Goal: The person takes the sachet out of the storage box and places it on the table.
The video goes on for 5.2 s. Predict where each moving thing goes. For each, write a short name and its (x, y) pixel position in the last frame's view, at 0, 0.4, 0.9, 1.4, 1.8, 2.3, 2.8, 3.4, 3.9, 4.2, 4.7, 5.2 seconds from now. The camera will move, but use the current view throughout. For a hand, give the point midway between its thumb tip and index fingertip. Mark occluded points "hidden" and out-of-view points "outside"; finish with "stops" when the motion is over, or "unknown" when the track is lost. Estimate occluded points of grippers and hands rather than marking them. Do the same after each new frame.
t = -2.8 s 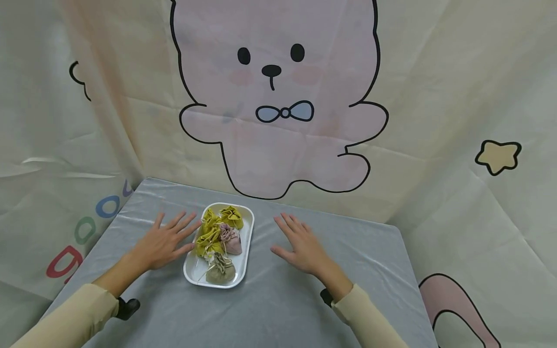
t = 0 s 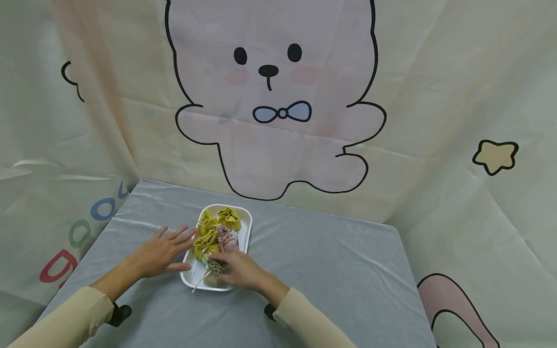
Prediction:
beige drawstring sachet: (214, 273) (214, 274) (214, 274) (217, 272) (220, 255) (237, 241) (266, 235) (279, 237) stops
right hand: (214, 271) (214, 270) (214, 268) (217, 262) (225, 246) (249, 230) (274, 225) (288, 228) (289, 229) (289, 228) (276, 221) (244, 225)

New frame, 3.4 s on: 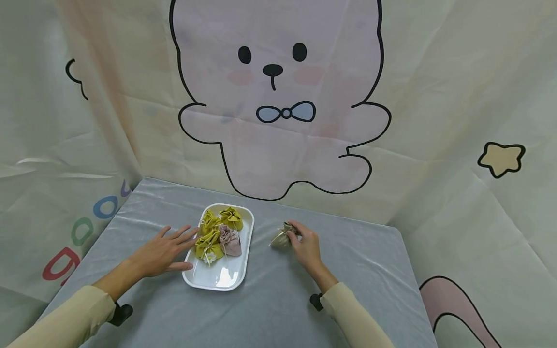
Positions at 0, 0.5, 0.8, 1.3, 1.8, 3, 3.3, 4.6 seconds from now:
right hand: (291, 228) (291, 229) (291, 228) (278, 221) (246, 226) (223, 235) (224, 232) (237, 226)

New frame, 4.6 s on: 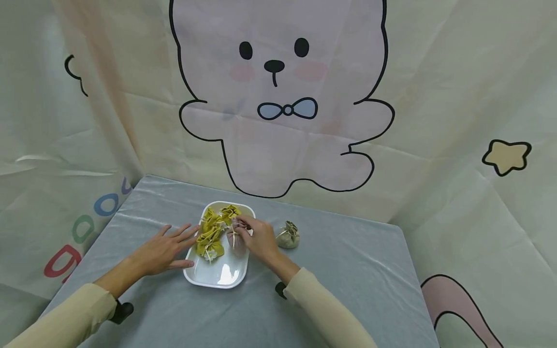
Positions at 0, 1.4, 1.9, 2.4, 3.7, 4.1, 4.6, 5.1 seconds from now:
pink drawstring sachet: (238, 239) (265, 237) (261, 239) (260, 234) stops
right hand: (238, 224) (271, 221) (265, 227) (249, 225) (211, 234) (212, 233) (209, 241) (211, 241)

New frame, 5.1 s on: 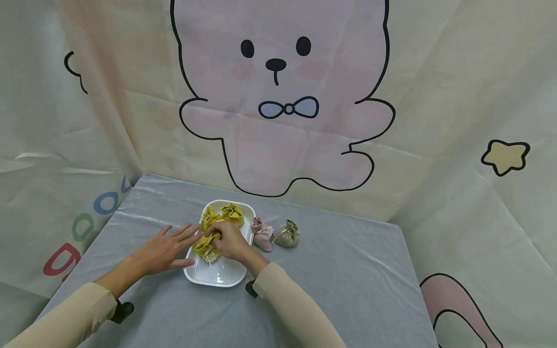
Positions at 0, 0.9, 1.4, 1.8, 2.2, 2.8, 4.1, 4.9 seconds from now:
yellow drawstring sachet: (206, 247) (213, 243) (223, 238) (233, 238) (249, 241) (270, 246) (286, 256) (285, 246)
right hand: (212, 240) (218, 236) (226, 230) (237, 230) (253, 232) (275, 238) (293, 246) (286, 233)

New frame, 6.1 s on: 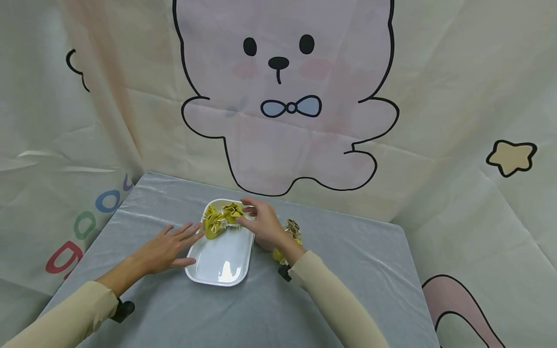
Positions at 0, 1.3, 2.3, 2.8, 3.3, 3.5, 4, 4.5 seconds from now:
yellow drawstring sachet: (232, 214) (231, 213) (230, 216) (232, 215) (237, 216) (239, 216) (242, 212) (251, 213)
right hand: (241, 211) (234, 208) (237, 208) (238, 206) (243, 204) (245, 203) (248, 200) (259, 201)

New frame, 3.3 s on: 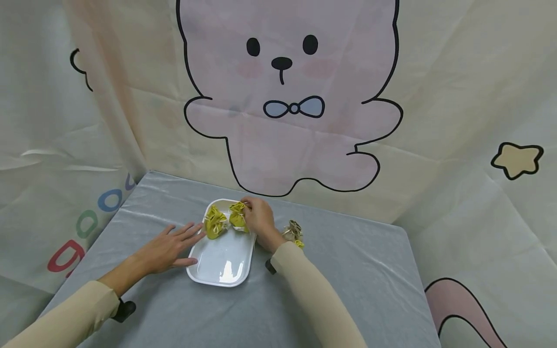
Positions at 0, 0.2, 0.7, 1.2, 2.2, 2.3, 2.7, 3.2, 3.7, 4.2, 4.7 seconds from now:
yellow drawstring sachet: (238, 217) (241, 216) (244, 213) (252, 213) (290, 229) (293, 229) (302, 233) (314, 235) (317, 247) stops
right hand: (245, 204) (247, 203) (250, 201) (261, 202) (301, 216) (305, 218) (316, 223) (330, 226) (330, 238) (328, 242) (325, 239)

